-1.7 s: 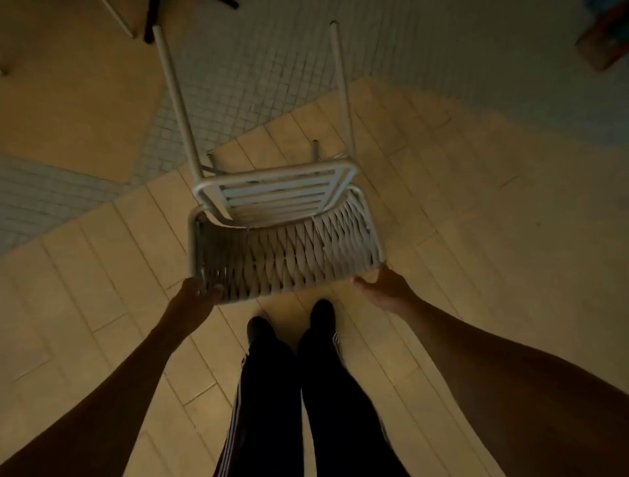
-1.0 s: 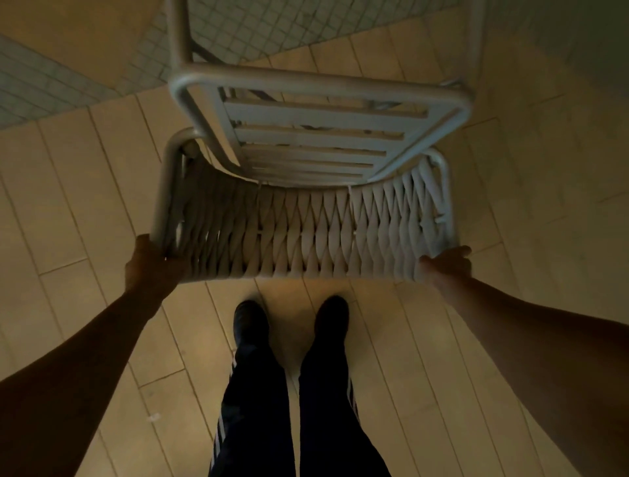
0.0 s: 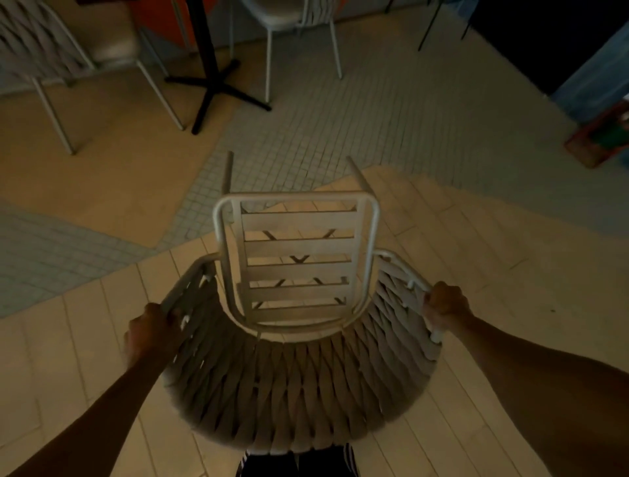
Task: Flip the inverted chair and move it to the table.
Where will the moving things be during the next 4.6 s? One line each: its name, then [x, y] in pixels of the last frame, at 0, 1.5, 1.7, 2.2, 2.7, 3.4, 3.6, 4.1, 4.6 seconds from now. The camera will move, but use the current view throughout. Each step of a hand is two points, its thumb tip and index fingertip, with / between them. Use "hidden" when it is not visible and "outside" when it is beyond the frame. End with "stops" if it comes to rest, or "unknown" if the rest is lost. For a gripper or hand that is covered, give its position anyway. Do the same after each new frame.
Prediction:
woven chair with bare slatted seat: [298, 310] [303, 341] [303, 346] [301, 348] [304, 363] [304, 379] [302, 382] [313, 359] [348, 300]
left hand: [179, 309]/[163, 322] [192, 315]/[177, 312] [183, 323]/[174, 313] [223, 409]/[218, 374] [281, 461]/[287, 426] [285, 456]/[270, 447] [286, 450]/[266, 450] [308, 430]/[289, 433] [361, 362]/[345, 377]
right hand: [425, 291]/[437, 297] [422, 336]/[441, 338] [422, 341]/[440, 344] [399, 408]/[397, 387] [335, 450]/[344, 451] [343, 441]/[349, 441] [340, 437]/[348, 439] [355, 414]/[366, 407] [398, 345]/[406, 350]

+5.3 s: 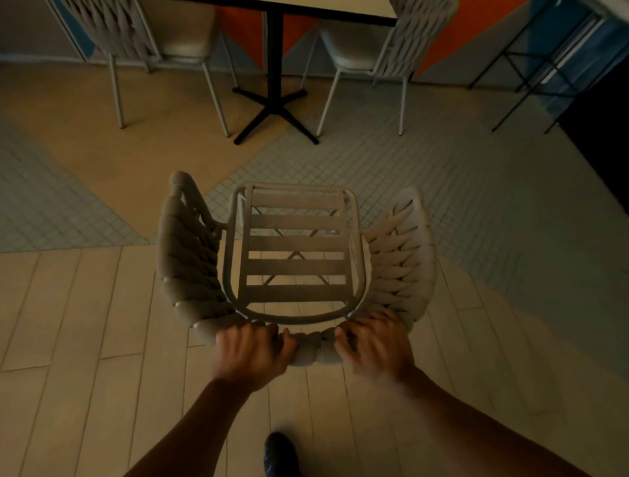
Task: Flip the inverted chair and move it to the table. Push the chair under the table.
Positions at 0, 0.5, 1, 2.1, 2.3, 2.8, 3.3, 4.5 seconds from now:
woven chair with bare slatted seat: [297, 268] [290, 198] [286, 152] [275, 103] [276, 103] [276, 94] [274, 93] [269, 98]
left hand: [287, 334]/[270, 349] [294, 234]/[277, 252] [286, 175]/[268, 193] [274, 107]/[256, 134] [274, 110]/[256, 133] [274, 99]/[255, 122] [272, 98]/[254, 120] [255, 183]/[239, 185]
right hand: [340, 331]/[348, 334] [336, 234]/[345, 244] [323, 169]/[336, 186] [307, 114]/[322, 134] [307, 115]/[323, 134] [302, 102]/[315, 122] [302, 99]/[318, 121] [309, 165]/[310, 172]

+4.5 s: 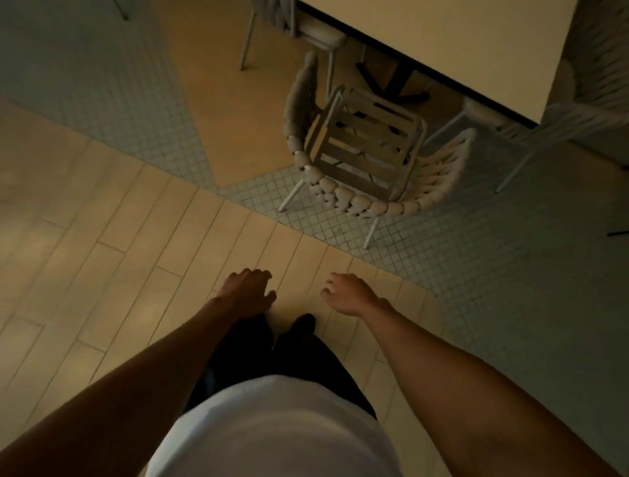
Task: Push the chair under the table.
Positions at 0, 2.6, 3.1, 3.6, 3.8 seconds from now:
woven chair with seat cushion: [300, 25] outside outside outside outside
left hand: [275, 291]/[270, 273] outside outside outside outside

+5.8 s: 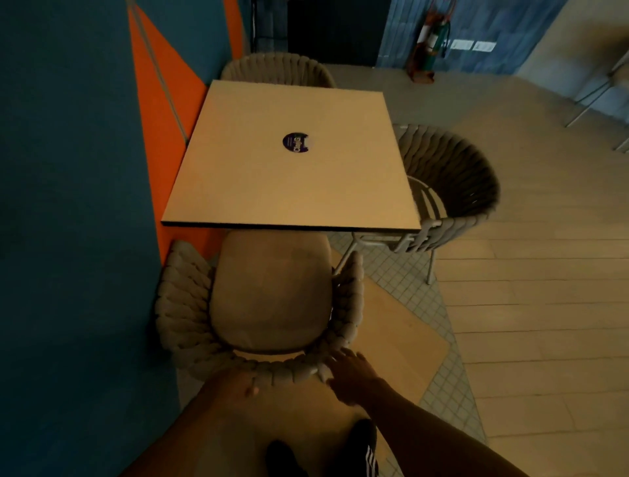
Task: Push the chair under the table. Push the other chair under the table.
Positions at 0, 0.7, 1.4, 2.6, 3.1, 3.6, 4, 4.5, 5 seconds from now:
left hand: [255, 383]/[255, 368] [459, 257]/[447, 227] [620, 153]/[600, 130] [534, 37]/[512, 30] [443, 21]/[424, 22] [385, 15]/[368, 23] [350, 6]/[337, 19] [308, 23]/[301, 37] [293, 39]/[295, 58]
right hand: [330, 379]/[322, 353] [535, 272]/[540, 256] outside [560, 25]/[548, 19] [462, 1]/outside outside outside [297, 17]/[281, 23] [275, 39]/[268, 53]

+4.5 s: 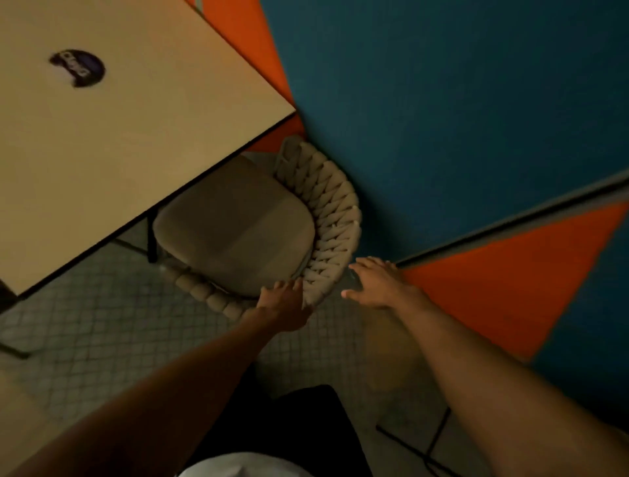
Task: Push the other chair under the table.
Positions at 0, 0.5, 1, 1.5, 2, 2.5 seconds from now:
woven chair with seat cushion: [258, 231] [258, 231] [273, 234] [277, 233] [268, 225] [268, 225]
left hand: [315, 306]/[300, 278] [333, 291]/[302, 278] [318, 301]/[311, 287] [310, 308]/[308, 288] [304, 293]/[296, 277] [310, 290]/[293, 278]
right hand: [341, 291]/[350, 261] [356, 268]/[340, 245] [353, 265]/[339, 245] [351, 272]/[338, 254] [340, 262]/[329, 245] [337, 261]/[329, 245]

